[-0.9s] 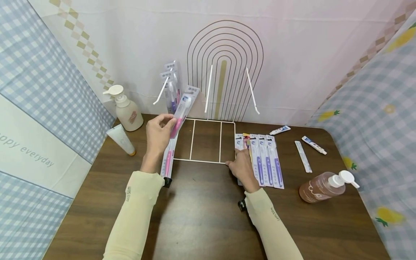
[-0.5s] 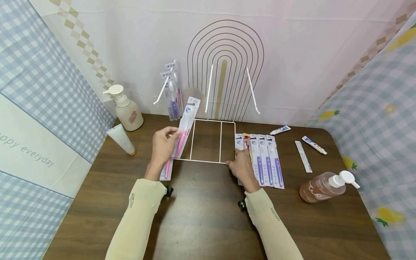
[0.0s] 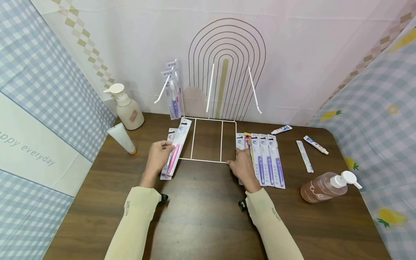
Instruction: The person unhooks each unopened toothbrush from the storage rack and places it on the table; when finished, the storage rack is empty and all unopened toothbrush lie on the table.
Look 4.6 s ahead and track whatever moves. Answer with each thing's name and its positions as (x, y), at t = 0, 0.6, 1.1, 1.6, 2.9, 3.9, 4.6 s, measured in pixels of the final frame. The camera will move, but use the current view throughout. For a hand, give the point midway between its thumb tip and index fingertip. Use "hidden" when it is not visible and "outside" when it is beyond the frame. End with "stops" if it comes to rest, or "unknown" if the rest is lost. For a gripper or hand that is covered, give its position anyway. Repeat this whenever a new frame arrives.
packaged pink toothbrush: (177, 147) (162, 151) stops
packaged purple toothbrush: (172, 95) (172, 95) (172, 95) (172, 95) (172, 95) (179, 101) (162, 139)
left hand: (176, 145) (161, 150) (162, 151) (162, 152) (167, 108) (177, 104) (162, 133)

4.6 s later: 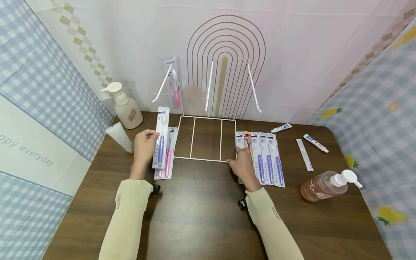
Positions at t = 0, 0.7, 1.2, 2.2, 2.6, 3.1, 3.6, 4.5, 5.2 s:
packaged purple toothbrush: (161, 138) (155, 153) stops
packaged pink toothbrush: (174, 84) (174, 84) (174, 84) (174, 84) (174, 84) (174, 84) (179, 85) (170, 126) (146, 155)
left hand: (161, 133) (155, 147) (155, 148) (159, 133) (166, 108) (173, 90) (175, 88) (169, 120) (147, 146)

